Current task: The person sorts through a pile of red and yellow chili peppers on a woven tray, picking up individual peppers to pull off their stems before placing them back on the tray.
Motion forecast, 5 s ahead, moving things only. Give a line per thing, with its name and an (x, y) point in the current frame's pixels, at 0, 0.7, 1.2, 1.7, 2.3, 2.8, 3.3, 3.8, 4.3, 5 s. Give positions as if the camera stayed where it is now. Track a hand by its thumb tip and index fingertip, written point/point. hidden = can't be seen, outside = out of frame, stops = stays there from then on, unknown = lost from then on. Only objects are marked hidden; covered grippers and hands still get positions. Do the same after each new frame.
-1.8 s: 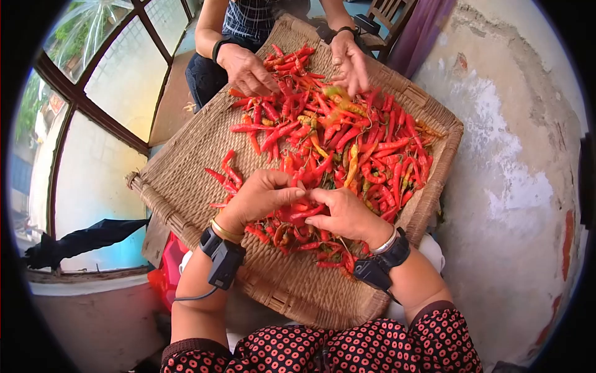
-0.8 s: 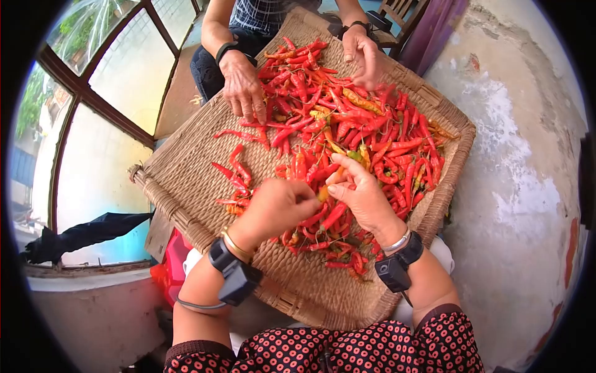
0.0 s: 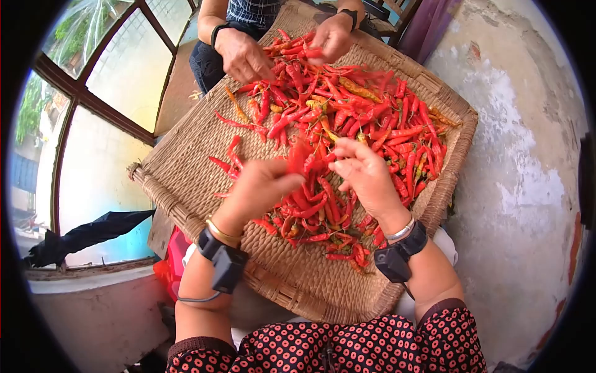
plump red chili pepper: (298, 159) (262, 122) (262, 122) (262, 122) (262, 122) (262, 122) hidden hidden hidden hidden
red chili pepper: hidden (302, 188) (247, 107) (253, 113) (253, 113) (253, 113) (253, 113) hidden hidden hidden
red chili pepper: hidden hidden hidden (332, 202) (264, 139) (264, 139) hidden hidden hidden hidden
red chili pepper: hidden hidden hidden hidden (310, 193) (314, 166) hidden hidden hidden hidden
red chili pepper: hidden hidden hidden hidden hidden hidden (336, 187) (258, 116) (247, 124) (247, 124)
left hand: (298, 180)/(293, 182) (294, 175)/(289, 175) (240, 124)/(232, 111) (327, 191)/(328, 169) (312, 196)/(315, 178) (314, 179)/(318, 175) (280, 148)/(285, 137) (250, 130)/(250, 124) (292, 188)/(282, 189) (330, 205)/(324, 196)
right hand: (336, 164)/(334, 145) (320, 195)/(333, 194) (330, 198)/(336, 195) (329, 185)/(331, 191) (328, 208)/(329, 199) (319, 198)/(315, 166) (335, 180)/(329, 186) (320, 198)/(319, 188) (332, 211)/(340, 202) (330, 175)/(327, 180)

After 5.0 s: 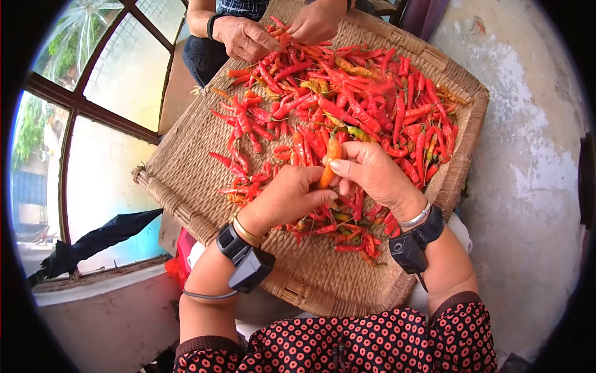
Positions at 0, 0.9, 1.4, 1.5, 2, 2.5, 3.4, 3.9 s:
orange chili pepper: (330, 160) (236, 135) stops
long red chili pepper: hidden hidden hidden hidden (300, 168) (255, 126) (255, 126) hidden
left hand: (333, 195)/(327, 186) (286, 181)/(279, 184) (303, 171)/(297, 167) (304, 173)/(299, 167) (304, 163)/(301, 165) (312, 172)/(309, 144) (307, 159)/(308, 159) (290, 140)/(296, 148)
right hand: (330, 164)/(328, 169) (342, 211)/(348, 206) (329, 203)/(326, 186) (329, 204)/(328, 191) (329, 207)/(325, 194) (334, 218)/(345, 205) (334, 176)/(342, 174) (346, 152)/(352, 145)

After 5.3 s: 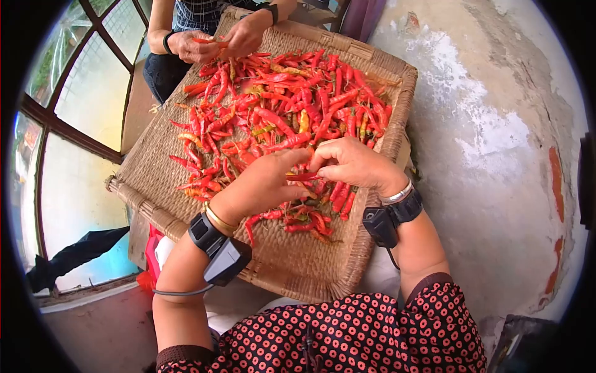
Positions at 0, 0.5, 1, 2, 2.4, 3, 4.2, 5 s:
red chili pepper: hidden hidden (315, 196) (191, 97) hidden hidden hidden hidden
red chili pepper: hidden hidden hidden hidden hidden hidden (281, 144) (223, 119)
left hand: (305, 191)/(310, 159) (290, 180)/(286, 174) (289, 179)/(285, 173) (195, 115)/(199, 111) (280, 180)/(283, 169) (232, 127)/(233, 128) (270, 155)/(269, 141) (271, 170)/(275, 144)
right hand: (324, 174)/(315, 169) (346, 177)/(342, 176) (327, 193)/(323, 189) (310, 139)/(310, 138) (286, 156)/(286, 157) (283, 159)/(280, 155) (282, 144)/(277, 133) (309, 143)/(304, 124)

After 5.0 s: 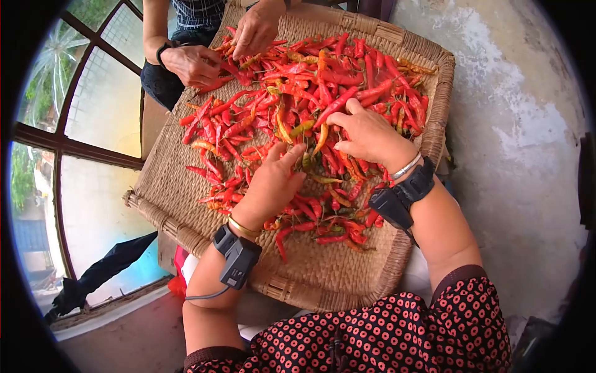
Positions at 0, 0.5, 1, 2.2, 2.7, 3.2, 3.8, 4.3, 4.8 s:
long red chili pepper: (336, 105) (327, 115) (320, 150) hidden hidden hidden hidden hidden hidden
long red chili pepper: hidden hidden hidden (291, 149) (291, 149) (297, 146) (303, 168) (208, 109) hidden
yellow chili pepper: hidden hidden hidden (310, 174) (310, 174) (310, 174) (310, 174) (310, 174) (291, 130)
left hand: (301, 179)/(303, 149) (310, 175)/(307, 150) (296, 180)/(295, 179) (203, 142)/(206, 136) (307, 182)/(309, 178) (254, 135)/(258, 128) (287, 177)/(289, 164) (267, 156)/(263, 150) (286, 186)/(278, 178)
right hand: (341, 146)/(334, 124) (334, 156)/(325, 131) (329, 186)/(317, 177) (329, 169)/(325, 166) (310, 140)/(308, 143) (327, 154)/(322, 141) (315, 157)/(318, 152) (324, 168)/(319, 167) (309, 154)/(305, 149)

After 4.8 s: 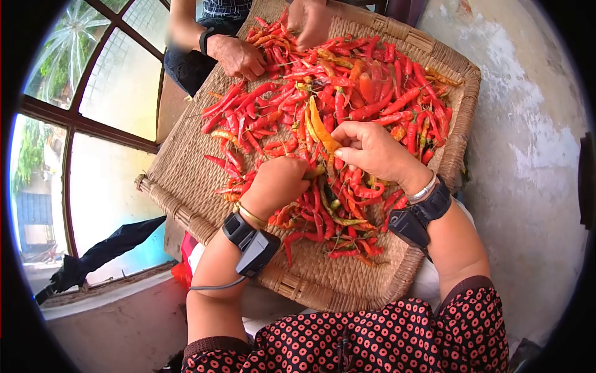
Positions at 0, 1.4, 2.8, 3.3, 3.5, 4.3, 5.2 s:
yellow chili pepper: (321, 129) (231, 83) (231, 83) (231, 83) (231, 83) hidden hidden
green chili pepper: (315, 173) (212, 69) hidden hidden hidden hidden hidden
left hand: (307, 184)/(299, 175) (218, 105)/(225, 101) (257, 138)/(252, 122) (252, 183)/(251, 179) (236, 158)/(235, 154) (261, 125)/(259, 125) (280, 165)/(284, 146)
right hand: (336, 154)/(332, 150) (326, 177)/(324, 167) (349, 167)/(345, 164) (346, 170)/(347, 170) (327, 173)/(326, 169) (320, 174)/(319, 167) (322, 176)/(324, 166)

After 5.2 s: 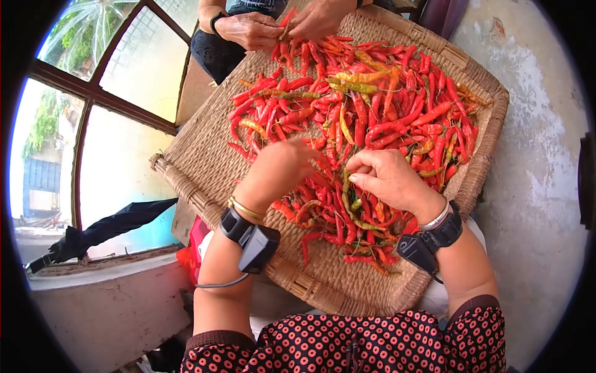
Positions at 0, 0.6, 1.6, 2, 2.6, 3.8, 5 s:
left hand: (308, 162)/(315, 144) (281, 135)/(279, 128) (283, 117)/(275, 100) (305, 195)/(306, 185) (286, 171)/(291, 168) (316, 165)/(318, 155) (331, 185)/(341, 169)
right hand: (351, 179)/(353, 169) (351, 182)/(352, 172) (352, 183)/(352, 173) (365, 204)/(360, 189) (364, 210)/(362, 206) (355, 167)/(350, 161) (345, 210)/(342, 201)

